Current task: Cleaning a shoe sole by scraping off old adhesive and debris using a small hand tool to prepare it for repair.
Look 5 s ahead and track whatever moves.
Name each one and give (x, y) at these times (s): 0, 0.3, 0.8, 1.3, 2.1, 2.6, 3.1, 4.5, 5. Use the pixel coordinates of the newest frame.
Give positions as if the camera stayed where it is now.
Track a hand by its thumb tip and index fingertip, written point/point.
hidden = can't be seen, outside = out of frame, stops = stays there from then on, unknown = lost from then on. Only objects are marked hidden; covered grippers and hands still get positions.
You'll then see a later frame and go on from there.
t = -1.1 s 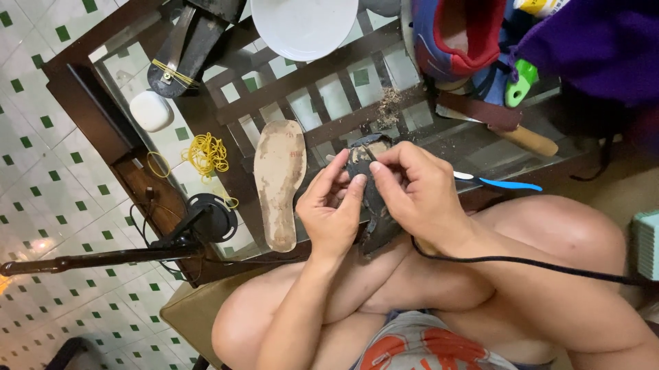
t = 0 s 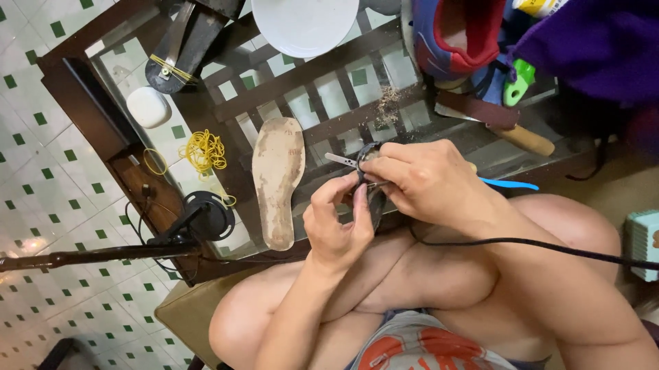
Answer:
worn black sandal: (372, 195) (375, 193) (373, 202) (369, 199) (379, 204) (380, 203) (385, 206) (373, 197) (370, 197)
small wooden-handled scraping tool: (383, 184) (385, 175) (392, 158) (395, 143) (417, 171) (417, 170) (419, 176) (373, 180) (364, 180)
left hand: (361, 185)/(349, 177) (362, 187)/(356, 187) (358, 182)/(348, 182) (350, 178)/(346, 152) (370, 192)/(361, 157) (366, 192)/(355, 163) (374, 193)/(374, 171) (358, 187)/(334, 158) (349, 188)/(336, 160)
right hand: (372, 175)/(379, 176) (379, 173)/(386, 175) (374, 157)/(384, 155) (368, 145)/(372, 131) (373, 152)/(386, 171) (370, 146)/(381, 171) (372, 152)/(387, 173) (378, 184)/(375, 184) (373, 192)/(378, 190)

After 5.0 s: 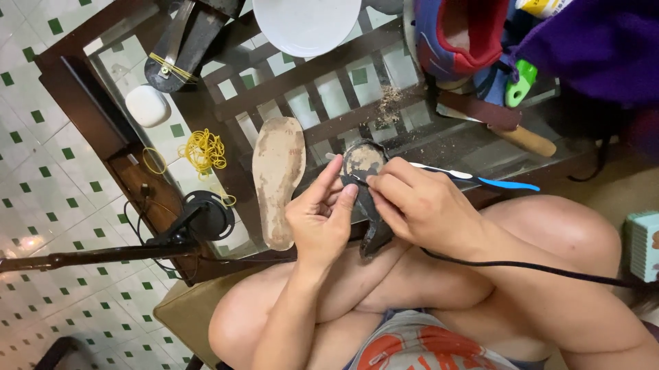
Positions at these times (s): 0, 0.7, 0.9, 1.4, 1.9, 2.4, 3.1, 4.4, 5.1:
small wooden-handled scraping tool: (362, 182) (363, 180) (365, 178) (365, 180) (372, 165) (376, 163) (364, 179) (368, 165) (369, 164)
right hand: (371, 194)/(376, 192) (371, 190)/(371, 190) (371, 185)/(370, 184) (370, 188)/(376, 192) (378, 173)/(375, 175) (379, 168)/(378, 168) (369, 186)/(376, 187) (373, 173)/(377, 177) (375, 166)/(381, 176)

